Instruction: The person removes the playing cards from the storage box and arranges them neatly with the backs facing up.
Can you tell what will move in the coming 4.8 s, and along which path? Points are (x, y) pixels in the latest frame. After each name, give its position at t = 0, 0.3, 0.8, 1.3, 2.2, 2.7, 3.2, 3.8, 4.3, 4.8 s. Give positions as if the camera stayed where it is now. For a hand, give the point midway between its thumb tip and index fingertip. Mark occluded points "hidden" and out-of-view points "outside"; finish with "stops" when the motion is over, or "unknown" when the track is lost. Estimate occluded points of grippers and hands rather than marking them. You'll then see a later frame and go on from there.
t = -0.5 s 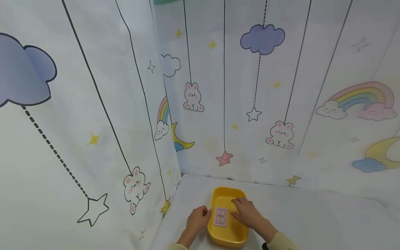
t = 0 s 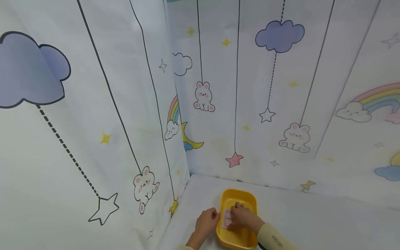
pink-backed playing card: (228, 219) (228, 218) (230, 221) (253, 214) (275, 239) (275, 240) stops
right hand: (232, 221) (232, 218) (233, 212) (257, 207) (277, 232) (277, 227) (243, 216) (234, 220) (234, 217) (236, 210)

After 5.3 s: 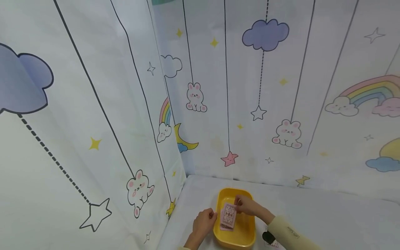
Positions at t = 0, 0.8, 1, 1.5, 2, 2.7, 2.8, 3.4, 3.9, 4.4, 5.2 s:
pink-backed playing card: (229, 215) (261, 217) (270, 222) (287, 237) (291, 239) (288, 239) (289, 240) (287, 236) stops
right hand: (237, 209) (270, 209) (279, 215) (294, 228) (296, 231) (293, 231) (293, 231) (291, 224) (253, 204) (232, 215) (230, 216)

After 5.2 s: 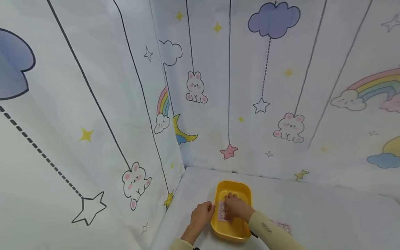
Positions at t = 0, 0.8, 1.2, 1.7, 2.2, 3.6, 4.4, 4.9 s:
pink-backed playing card: (224, 212) (225, 211) (226, 212) (225, 215) (243, 210) (301, 238) (305, 241) (302, 239)
right hand: (228, 209) (227, 205) (228, 204) (230, 208) (246, 204) (302, 227) (303, 231) (303, 230)

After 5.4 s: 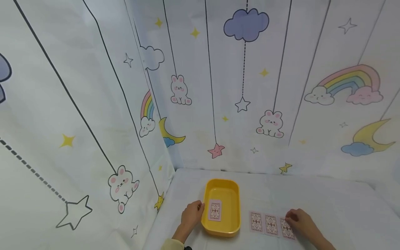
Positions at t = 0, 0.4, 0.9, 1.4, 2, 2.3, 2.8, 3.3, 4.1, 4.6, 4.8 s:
pink-backed playing card: (215, 210) (215, 210) (215, 210) (215, 210) (213, 210) (212, 209) (214, 208) (216, 208) (220, 208) (240, 206) (248, 207)
right hand: (288, 219) (274, 198) (237, 184) (215, 202) (216, 210) (216, 208) (216, 205) (217, 203) (222, 200) (242, 198) (250, 199)

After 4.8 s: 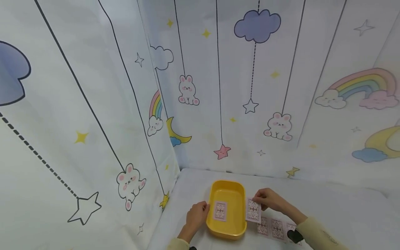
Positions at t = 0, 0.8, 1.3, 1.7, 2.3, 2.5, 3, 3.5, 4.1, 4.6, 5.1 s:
pink-backed playing card: (254, 210) (294, 228) (314, 240) (314, 240) (312, 239) (312, 239) (310, 235) stops
right hand: (255, 202) (295, 217) (313, 228) (311, 229) (309, 228) (310, 228) (310, 221) (260, 188) (222, 201) (221, 209) (222, 208)

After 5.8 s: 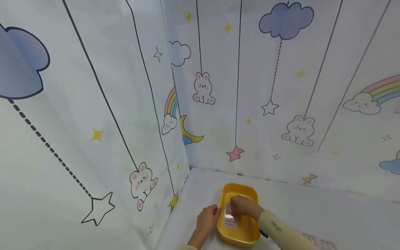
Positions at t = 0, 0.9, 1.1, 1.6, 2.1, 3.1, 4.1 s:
pink-backed playing card: (231, 215) (252, 201) (278, 207) (340, 244) outside outside outside
right hand: (234, 212) (258, 198) (285, 203) (349, 238) (356, 247) outside (349, 249)

